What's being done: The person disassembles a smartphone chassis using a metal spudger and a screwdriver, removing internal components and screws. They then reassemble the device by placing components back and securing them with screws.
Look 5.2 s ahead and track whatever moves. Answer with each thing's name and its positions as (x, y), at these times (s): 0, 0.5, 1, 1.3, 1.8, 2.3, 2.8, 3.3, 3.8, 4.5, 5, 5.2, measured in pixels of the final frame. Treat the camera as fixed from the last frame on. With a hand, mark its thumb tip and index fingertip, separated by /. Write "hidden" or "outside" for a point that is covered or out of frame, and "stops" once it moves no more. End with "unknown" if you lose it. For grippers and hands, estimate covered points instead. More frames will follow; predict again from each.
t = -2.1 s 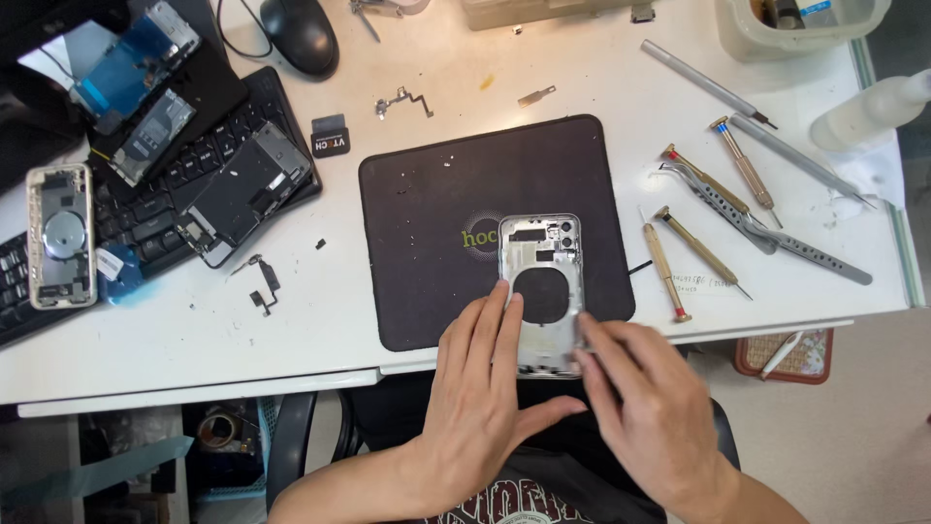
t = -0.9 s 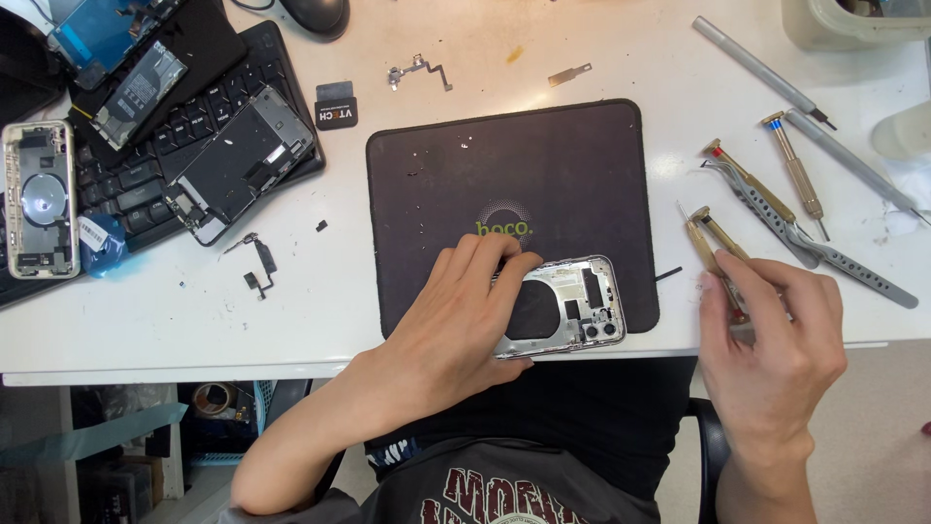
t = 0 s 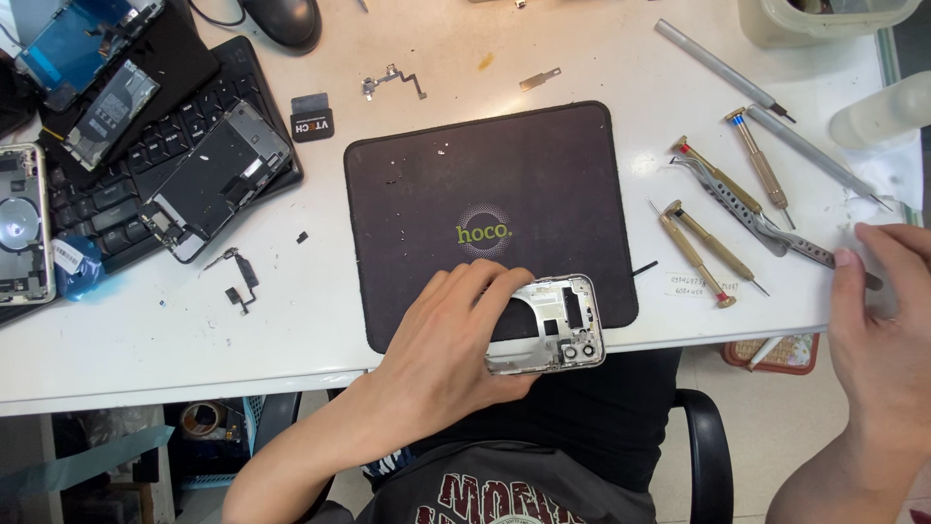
curved perforated metal tweezers: (822, 256) (804, 259) (861, 282) (658, 311) (572, 300) (567, 300) (568, 296) (610, 336) (570, 300) stops
left hand: (529, 381)/(525, 278) (529, 388)/(518, 290) (529, 384)/(523, 287) (531, 388)/(516, 289) stops
right hand: (848, 263)/(862, 247) (827, 276)/(832, 264) (857, 316)/(826, 292) (654, 326)/(634, 297) (590, 328)/(570, 289) (593, 327)/(566, 288) (583, 311)/(563, 286) (616, 342)/(613, 313) (588, 324)/(573, 293) (582, 320)/(566, 289) (579, 311)/(564, 284) (580, 313)/(564, 289)

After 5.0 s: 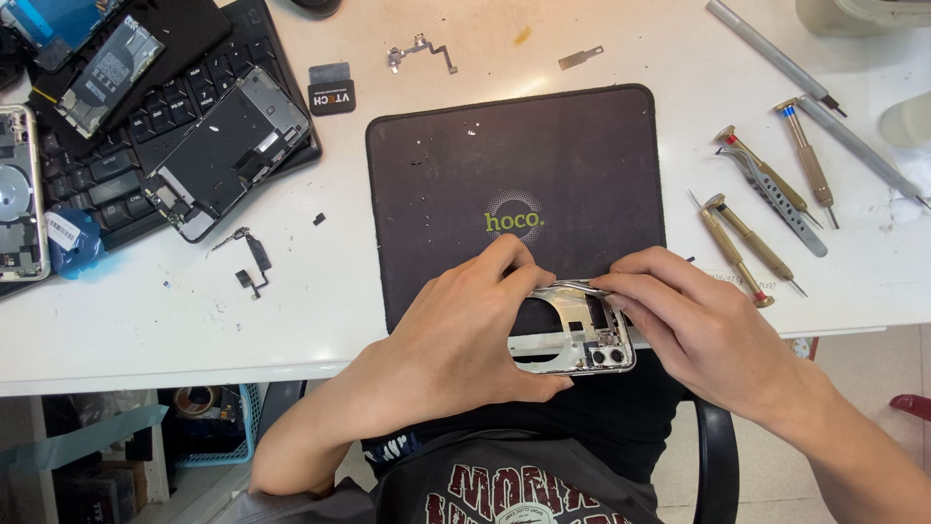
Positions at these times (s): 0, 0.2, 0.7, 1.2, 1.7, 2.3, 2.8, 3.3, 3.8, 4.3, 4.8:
curved perforated metal tweezers: (604, 294) (603, 294) (601, 292) (598, 291) (597, 290) (657, 268) (713, 261) (626, 289) (620, 287) stops
right hand: (614, 308)/(600, 279) (615, 310)/(599, 283) (607, 304)/(602, 291) (605, 299)/(600, 288) (600, 303)/(595, 285) (664, 274)/(661, 258) (720, 278)/(703, 253) (638, 308)/(622, 277) (635, 307)/(613, 276) (627, 298)/(608, 274) (636, 293)/(613, 274)

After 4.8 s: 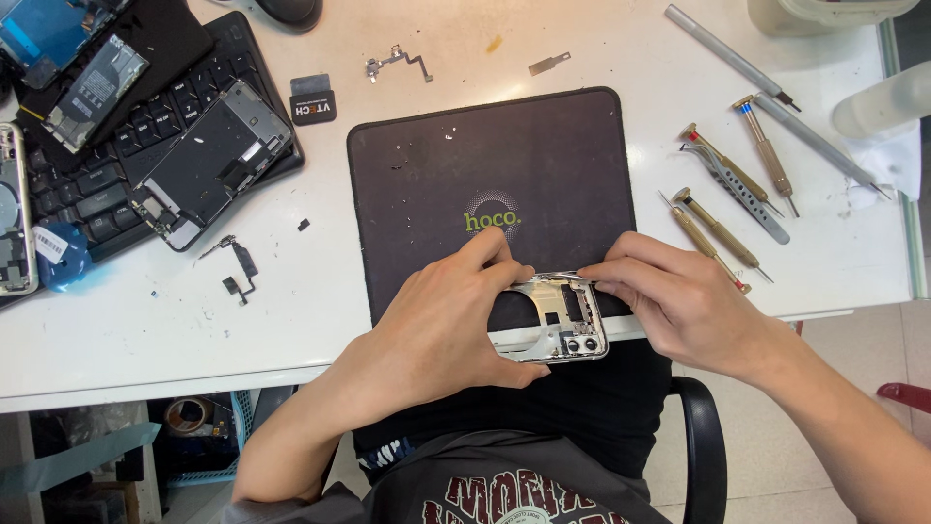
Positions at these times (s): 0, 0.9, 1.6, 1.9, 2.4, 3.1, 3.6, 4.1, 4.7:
curved perforated metal tweezers: (595, 281) (607, 287) (608, 285) (608, 283) (635, 291) (636, 292) (639, 291) (637, 292) (653, 280)
right hand: (614, 290)/(591, 272) (620, 301)/(598, 276) (629, 304)/(599, 274) (620, 300)/(602, 270) (639, 315)/(604, 272) (632, 310)/(604, 278) (635, 306)/(608, 268) (631, 310)/(603, 278) (650, 290)/(630, 262)

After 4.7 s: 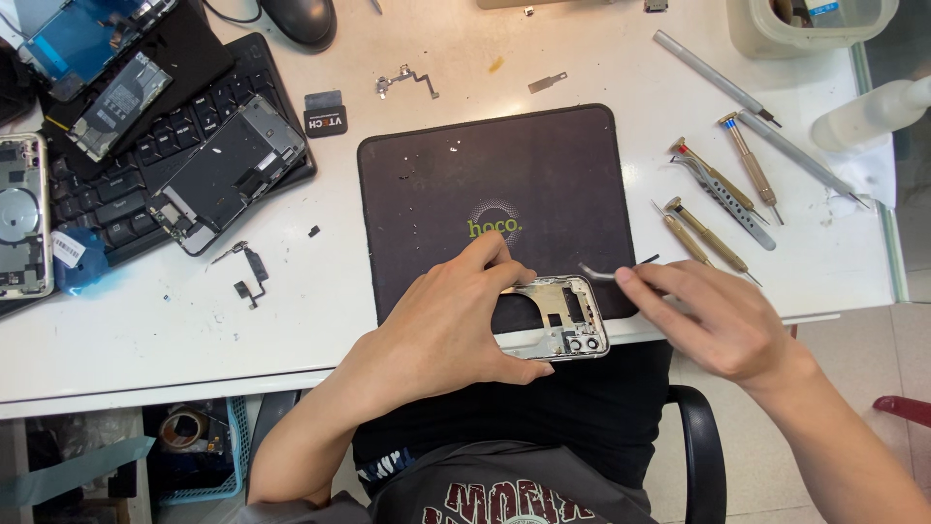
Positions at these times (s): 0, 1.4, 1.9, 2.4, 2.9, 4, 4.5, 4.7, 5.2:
silver phone chassis with round cutout: (529, 320) (514, 319) (516, 318) (510, 315) stops
curved perforated metal tweezers: (646, 285) (879, 224) (849, 283) (604, 264) (593, 270) (580, 288) (586, 298) (588, 305) (590, 335)
left hand: (538, 380)/(522, 284) (518, 377)/(527, 273) (521, 371)/(522, 270) (524, 374)/(518, 280) (524, 373)/(523, 277) (517, 368)/(521, 279) stops
right hand: (643, 295)/(624, 267) (805, 227)/(814, 195) (730, 274)/(736, 255) (573, 292)/(564, 277) (565, 297)/(552, 276) (561, 304)/(555, 287) (560, 302)/(557, 287) (560, 301)/(555, 284) (559, 296)/(562, 286)

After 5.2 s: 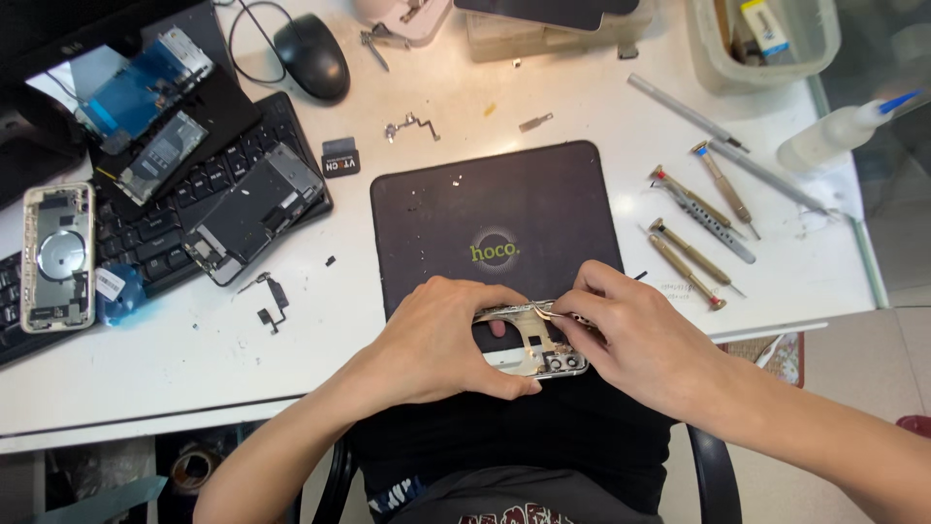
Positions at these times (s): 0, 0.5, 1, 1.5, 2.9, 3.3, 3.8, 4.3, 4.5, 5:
silver phone chassis with round cutout: (515, 342) (502, 336) (507, 336) (508, 320) (527, 367) (501, 351) (515, 345) (508, 351) (516, 350) (514, 365)
curved perforated metal tweezers: (576, 320) (824, 265) outside outside (872, 248) outside stops
left hand: (526, 394)/(521, 316) (520, 398)/(513, 310) (559, 419)/(543, 303) (575, 406)/(565, 282) (554, 466)/(559, 344) (554, 457)/(571, 339) (571, 465)/(604, 343) (553, 457)/(580, 334) (552, 455)/(584, 331) (539, 490)/(567, 368)
right hand: (558, 328)/(561, 319) (753, 243)/(756, 220) (772, 247)/(782, 222) (785, 245)/(797, 228) (853, 233)/(849, 211) (789, 312)/(813, 302) (428, 361)/(431, 348) (409, 341)/(413, 328) (419, 338)/(423, 323) (519, 342)/(522, 324)

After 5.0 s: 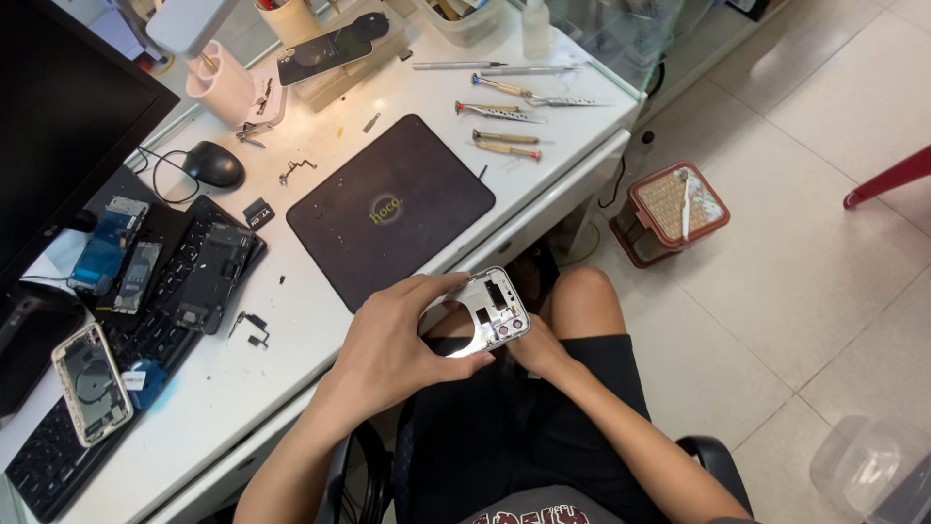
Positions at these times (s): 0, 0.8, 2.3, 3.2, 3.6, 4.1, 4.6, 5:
silver phone chassis with round cutout: (465, 319) (645, 495) (424, 358) (221, 414) (201, 410) stops
cream phone chassis with charging coil: (92, 384) (92, 384) (92, 384) (92, 384) (84, 381) (102, 388) (37, 372) (254, 200)
left hand: (483, 359)/(461, 275) outside/(601, 384) (471, 387)/(401, 316) (283, 446)/(222, 380) (161, 376)/(81, 398) (152, 393)/(46, 414) (96, 411)/outside (405, 308)/(318, 245)
right hand: (496, 326)/(495, 313) (705, 449)/(717, 425) (551, 324)/(528, 319) (537, 275)/(533, 278) (557, 260)/(546, 264) (556, 274)/(541, 274) (565, 258)/(551, 261) (530, 216)/(518, 210)

